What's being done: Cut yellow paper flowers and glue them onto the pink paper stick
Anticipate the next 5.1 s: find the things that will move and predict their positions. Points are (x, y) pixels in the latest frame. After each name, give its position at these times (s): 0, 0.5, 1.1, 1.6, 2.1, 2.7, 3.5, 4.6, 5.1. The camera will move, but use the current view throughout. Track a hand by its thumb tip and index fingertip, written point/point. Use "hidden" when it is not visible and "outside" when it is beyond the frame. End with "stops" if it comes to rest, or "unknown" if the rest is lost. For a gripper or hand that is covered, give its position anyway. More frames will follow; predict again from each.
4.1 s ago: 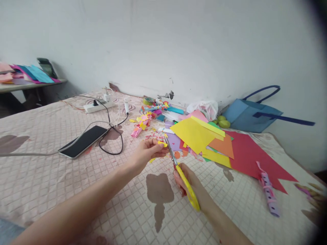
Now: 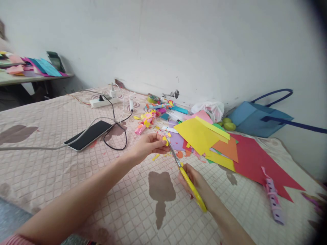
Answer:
right hand: (175, 178)/(182, 178) (176, 179)/(184, 179) (176, 178)/(184, 179) (177, 178)/(183, 178) (178, 175)/(184, 179) (178, 174)/(184, 179) (177, 178)/(184, 178) (179, 173)/(185, 179) (178, 172)/(184, 178)

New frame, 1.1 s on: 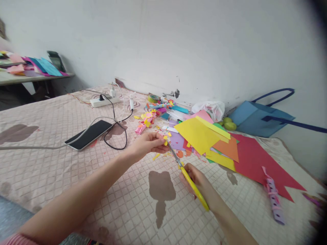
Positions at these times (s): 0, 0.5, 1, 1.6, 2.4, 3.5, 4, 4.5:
right hand: (177, 178)/(184, 178) (177, 178)/(183, 178) (178, 174)/(184, 178) (178, 173)/(185, 178) (177, 177)/(184, 178) (179, 172)/(185, 178) stops

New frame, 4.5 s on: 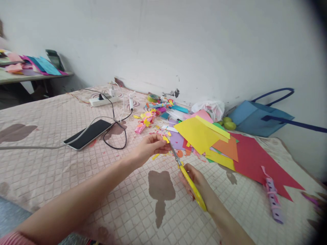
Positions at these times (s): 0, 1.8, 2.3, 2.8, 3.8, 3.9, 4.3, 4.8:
right hand: (177, 173)/(183, 178) (182, 168)/(184, 179) unknown

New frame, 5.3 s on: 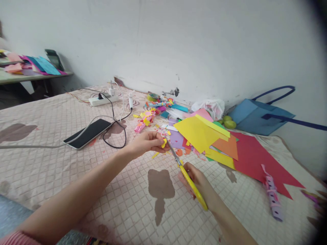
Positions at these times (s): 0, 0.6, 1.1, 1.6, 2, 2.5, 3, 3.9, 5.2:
yellow-handled scissors: (182, 169) (187, 163) (191, 160) (192, 160) (191, 160) (191, 160) (192, 160) (194, 158) (190, 160)
small yellow paper flower: (165, 143) (168, 149) (178, 164) (180, 171) (183, 172) (182, 172) (183, 170) (183, 168) (180, 166)
left hand: (167, 142)/(162, 143) (170, 148)/(165, 150) (179, 164)/(174, 164) (182, 170)/(174, 166) (182, 170)/(177, 168) (181, 175)/(177, 170) (184, 175)/(178, 169) (181, 170)/(178, 166) (178, 163)/(174, 166)
right hand: (177, 174)/(183, 178) (181, 165)/(186, 172) (181, 168)/(186, 165) (182, 169)/(187, 165) (181, 167)/(189, 164) (180, 167)/(189, 163) (181, 165)/(189, 163) (184, 167)/(190, 162) (181, 169)/(188, 164)

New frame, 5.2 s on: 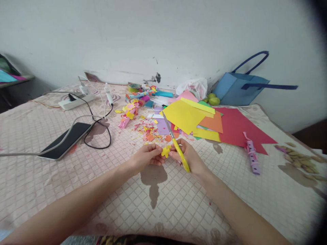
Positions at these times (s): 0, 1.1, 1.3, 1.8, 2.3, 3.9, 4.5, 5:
yellow-handled scissors: (176, 144) (182, 139) (184, 137) (184, 136) (185, 136) (178, 139) stops
small yellow paper flower: (166, 152) (135, 130) stops
left hand: (165, 149)/(162, 153) (134, 131)/(133, 134) (132, 129)/(132, 127) (170, 151)/(170, 148) (170, 151)/(169, 145) unknown
right hand: (168, 154)/(175, 148) (173, 146)/(180, 143) (176, 144)/(182, 141) (176, 143)/(183, 140) (175, 143)/(182, 140) (171, 147)/(179, 144) (170, 146)/(177, 144) (168, 149)/(174, 146)

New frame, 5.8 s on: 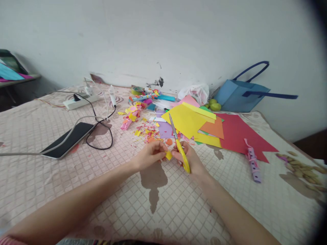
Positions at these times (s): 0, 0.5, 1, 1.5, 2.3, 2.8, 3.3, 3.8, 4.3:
left hand: (167, 155)/(167, 153) (167, 155)/(168, 155) (168, 155)/(163, 151) (168, 156)/(163, 149) (168, 155)/(164, 149) (169, 157)/(165, 158) (169, 155)/(164, 159) (169, 155)/(164, 159) (170, 158)/(165, 162)

